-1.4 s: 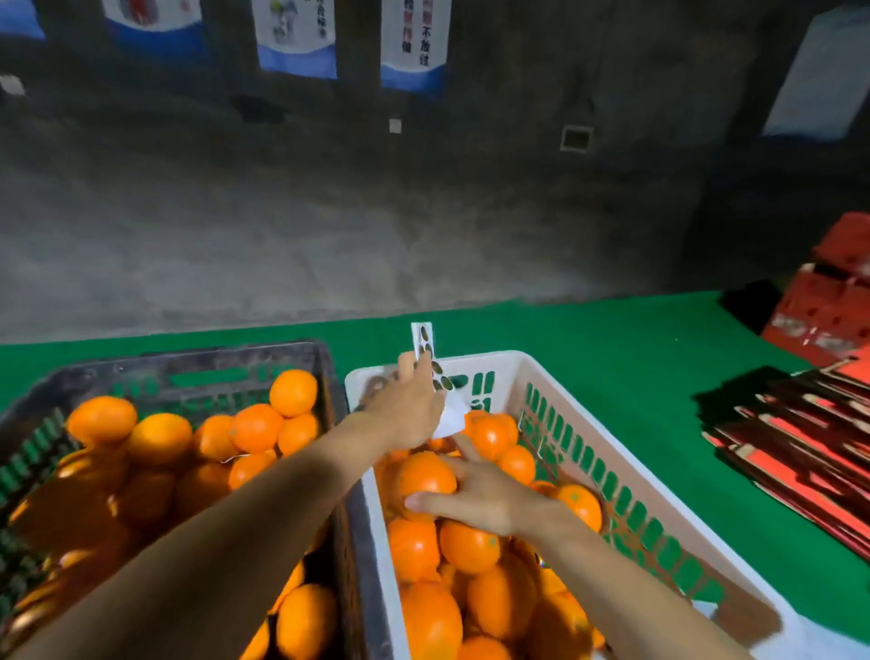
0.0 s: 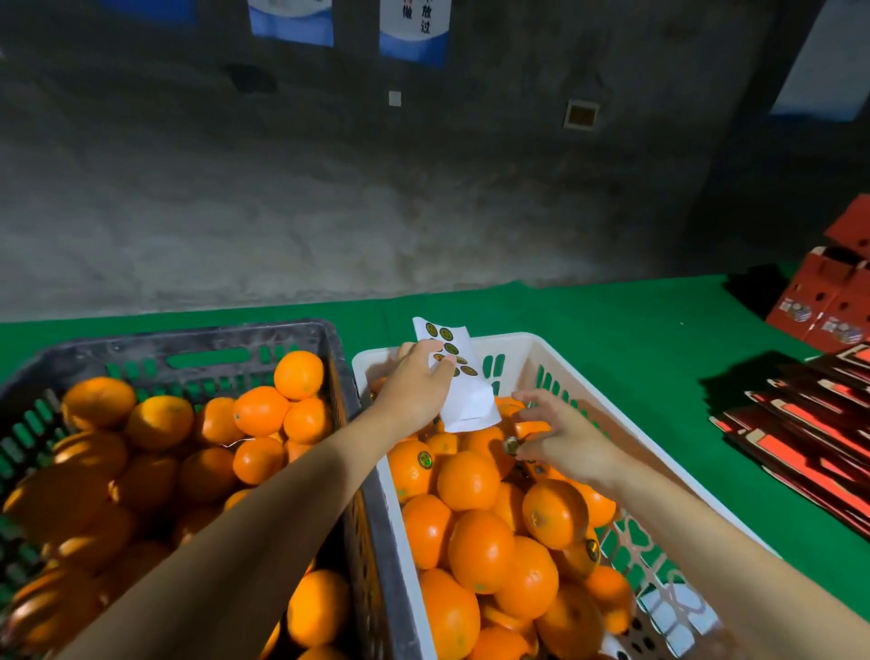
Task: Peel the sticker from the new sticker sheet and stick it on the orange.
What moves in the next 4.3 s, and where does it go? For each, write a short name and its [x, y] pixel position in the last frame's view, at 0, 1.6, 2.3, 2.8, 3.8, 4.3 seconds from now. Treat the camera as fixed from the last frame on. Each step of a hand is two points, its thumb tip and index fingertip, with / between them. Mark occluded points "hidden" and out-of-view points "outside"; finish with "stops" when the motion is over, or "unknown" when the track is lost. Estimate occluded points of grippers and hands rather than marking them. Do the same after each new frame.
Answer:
white sticker sheet: [457, 374] [428, 351] [425, 350] [421, 348] [428, 355] [428, 359]
left hand: [446, 352]/[440, 338] [427, 357]/[403, 320] [425, 358]/[400, 320] [422, 356]/[398, 320] [426, 366]/[410, 327] [424, 367]/[407, 328]
right hand: [519, 457]/[510, 401] [510, 402]/[519, 420] [436, 520]/[432, 463] [420, 449]/[425, 431] [445, 505]/[460, 437] [452, 550]/[445, 503]

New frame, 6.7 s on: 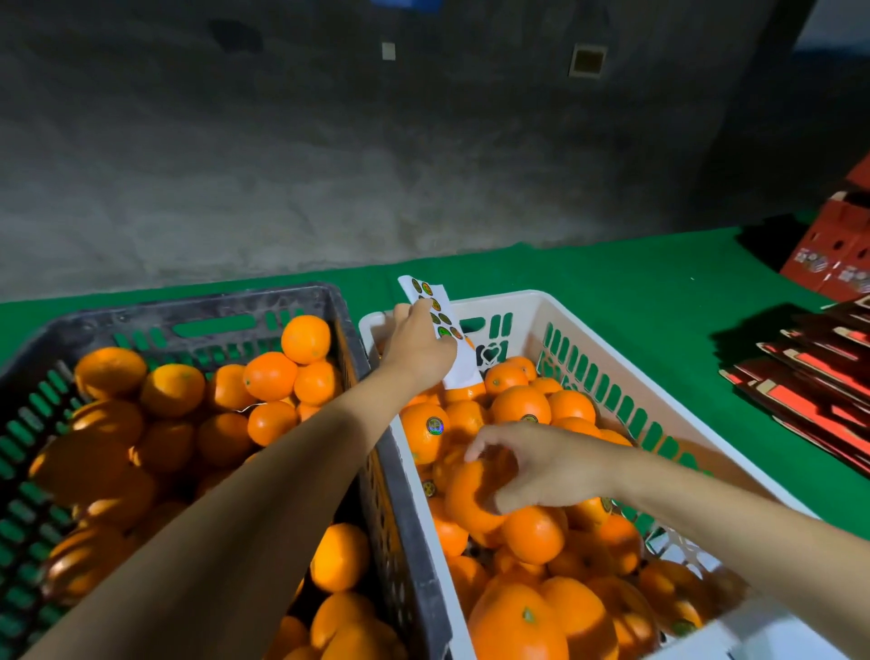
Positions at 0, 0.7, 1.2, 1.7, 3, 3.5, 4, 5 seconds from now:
white sticker sheet: [443, 329] [435, 330] [464, 336] [212, 478] [168, 570] [150, 594] [155, 588] [143, 579]
left hand: [444, 335]/[428, 297] [437, 334]/[418, 297] [439, 335]/[436, 291] [170, 451]/[208, 438] [136, 497]/[169, 466] [163, 520]/[192, 503] [154, 515]/[169, 542] [112, 519]/[130, 523]
right hand: [485, 485]/[477, 471] [486, 451]/[476, 407] [493, 406]/[497, 379] [267, 387]/[274, 322] [174, 528]/[196, 535] [158, 514]/[218, 538] [188, 504]/[177, 479] [287, 652]/[318, 635]

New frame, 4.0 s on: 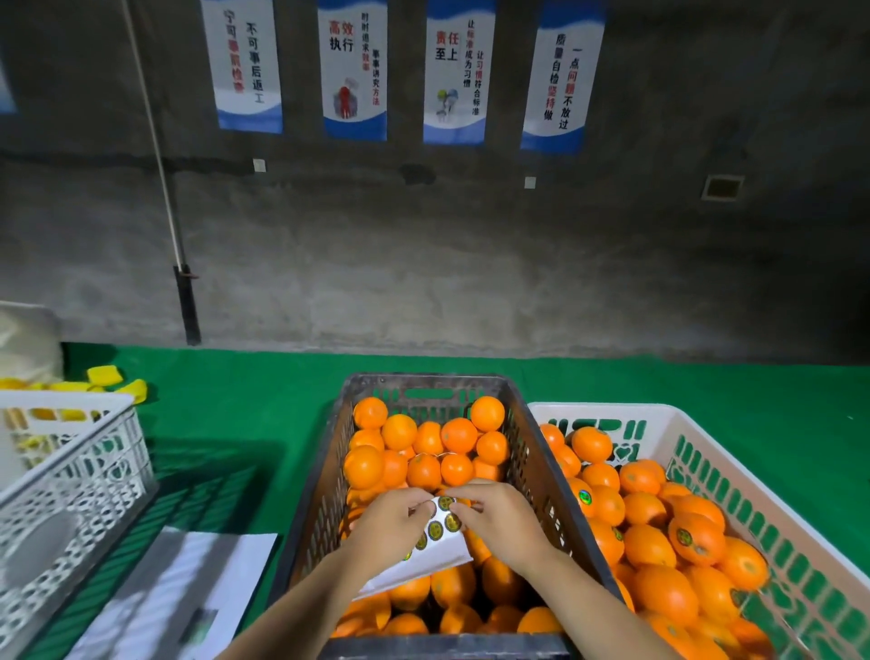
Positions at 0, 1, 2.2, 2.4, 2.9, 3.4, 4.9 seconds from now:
white sticker sheet: [430, 546] [414, 542] [419, 541] [424, 509] [420, 515] [422, 515] [420, 526]
orange: hidden hidden [481, 575] [466, 506] [566, 443] [642, 498] [642, 498]
left hand: [432, 503]/[435, 522] [405, 500]/[406, 507] [417, 496]/[418, 500] [409, 476]/[415, 469] [401, 482]/[403, 489] [421, 480]/[412, 469] [429, 491]/[432, 471]
right hand: [451, 501]/[441, 486] [493, 617]/[508, 617] [469, 626]/[477, 597] [464, 482]/[471, 506] [571, 453]/[524, 426] [455, 469]/[441, 469] [435, 494]/[440, 522]

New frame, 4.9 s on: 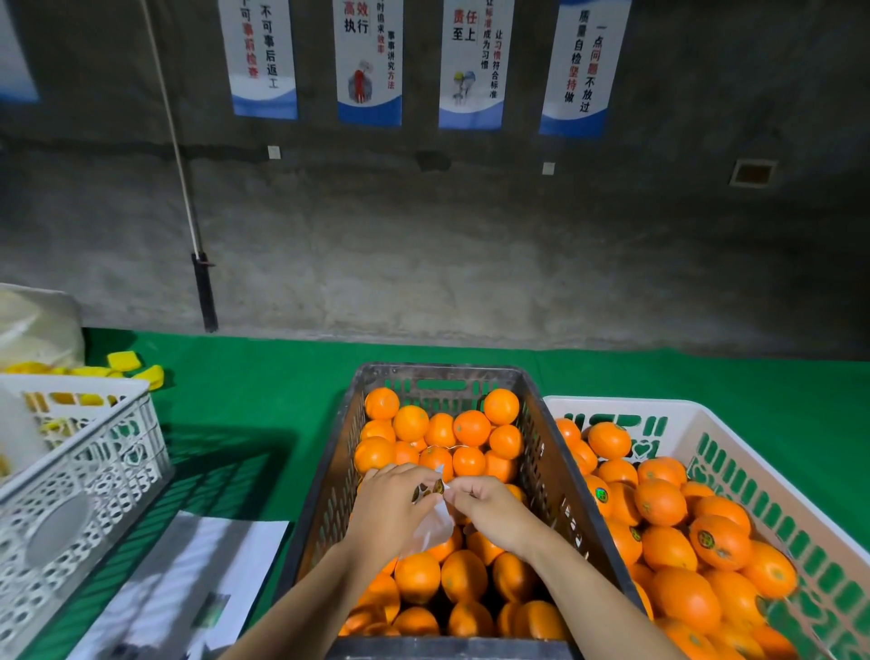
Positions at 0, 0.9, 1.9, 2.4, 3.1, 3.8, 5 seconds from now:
white sticker sheet: [431, 521] [429, 531] [461, 492] [457, 505] [468, 543] [425, 519] [406, 547]
orange: [377, 597] [377, 597] hidden hidden [417, 465] [431, 451] [804, 654]
left hand: [441, 486]/[444, 465] [428, 484]/[414, 509] unknown
right hand: [447, 489]/[452, 518] [448, 492]/[461, 514] [484, 465]/[483, 481] [477, 473]/[479, 491] [492, 468]/[495, 493] [448, 458]/[431, 486] [433, 467]/[442, 458]

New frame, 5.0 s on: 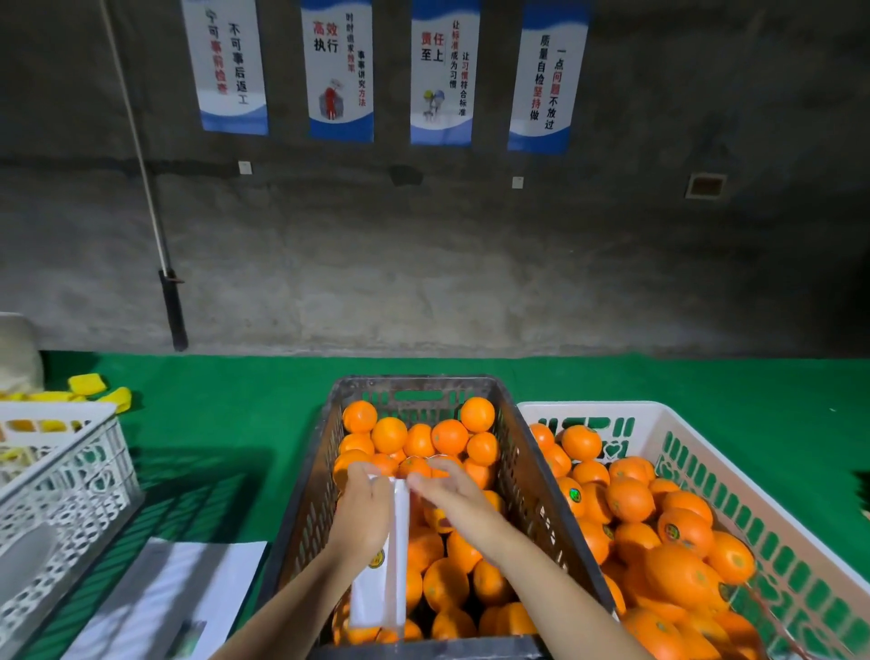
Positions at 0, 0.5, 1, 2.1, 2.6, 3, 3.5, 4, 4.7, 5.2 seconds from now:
white sticker sheet: [386, 558] [436, 510] [405, 547] [389, 521] [397, 538] [399, 538] [397, 538] [394, 512] [403, 515] [407, 520]
orange: hidden hidden hidden hidden [446, 636] [449, 641] [468, 632] [472, 459] [599, 461] [599, 461]
left hand: [377, 485]/[378, 487] [415, 479]/[417, 494] [420, 486]/[404, 525] [379, 499]/[371, 501] [384, 503]/[377, 503] [385, 508]/[380, 507] [384, 504]/[377, 506] [375, 489]/[368, 496] [381, 492]/[377, 497] [386, 482]/[384, 495]
right hand: [411, 476]/[420, 467] [438, 476]/[431, 465] [428, 482]/[417, 470] [437, 556]/[443, 564] [420, 641]/[426, 649] [417, 649]/[425, 637] [418, 644]/[433, 638] [477, 442]/[481, 461] [500, 433]/[482, 440] [419, 481]/[408, 482]

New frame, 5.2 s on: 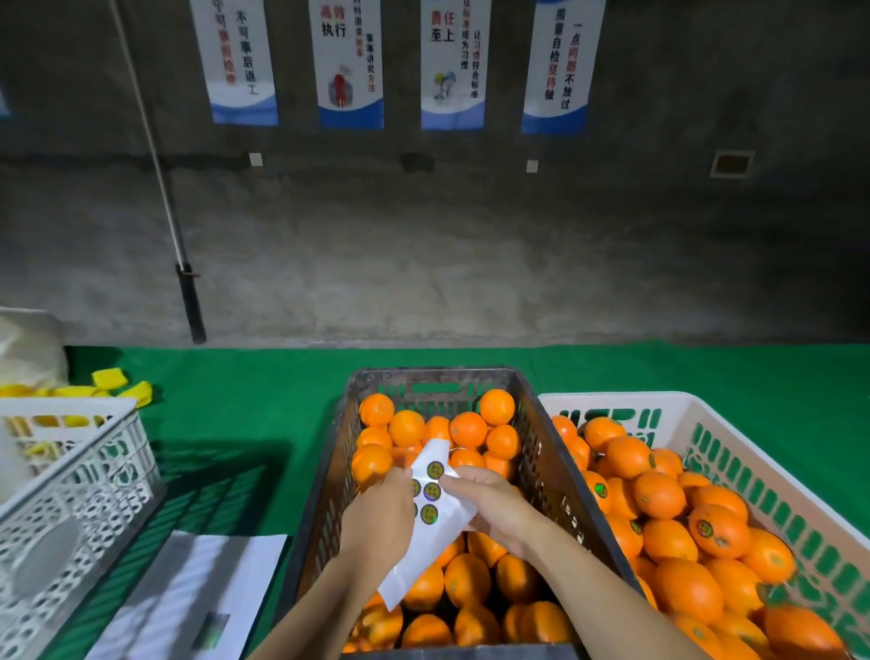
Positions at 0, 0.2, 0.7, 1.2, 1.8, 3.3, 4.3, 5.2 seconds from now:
white sticker sheet: [428, 517] [431, 520] [432, 522] [431, 533] [433, 540] [460, 513] [476, 491] [451, 509]
orange: [427, 633] [427, 633] [427, 633] [427, 633] [427, 633] [428, 643] [442, 545] [444, 459]
left hand: [405, 478]/[404, 491] [419, 472]/[415, 460] [431, 483]/[432, 459] [429, 485]/[433, 472] [425, 482]/[426, 490] [421, 618]/[412, 625] [450, 564]/[425, 529] [458, 478]/[426, 429]
right hand: [440, 477]/[428, 478] [443, 474]/[429, 485] [436, 488]/[445, 514] [437, 491]/[446, 515] [438, 489]/[444, 514] [466, 482]/[481, 502] [490, 466]/[488, 478] [439, 453]/[451, 487]

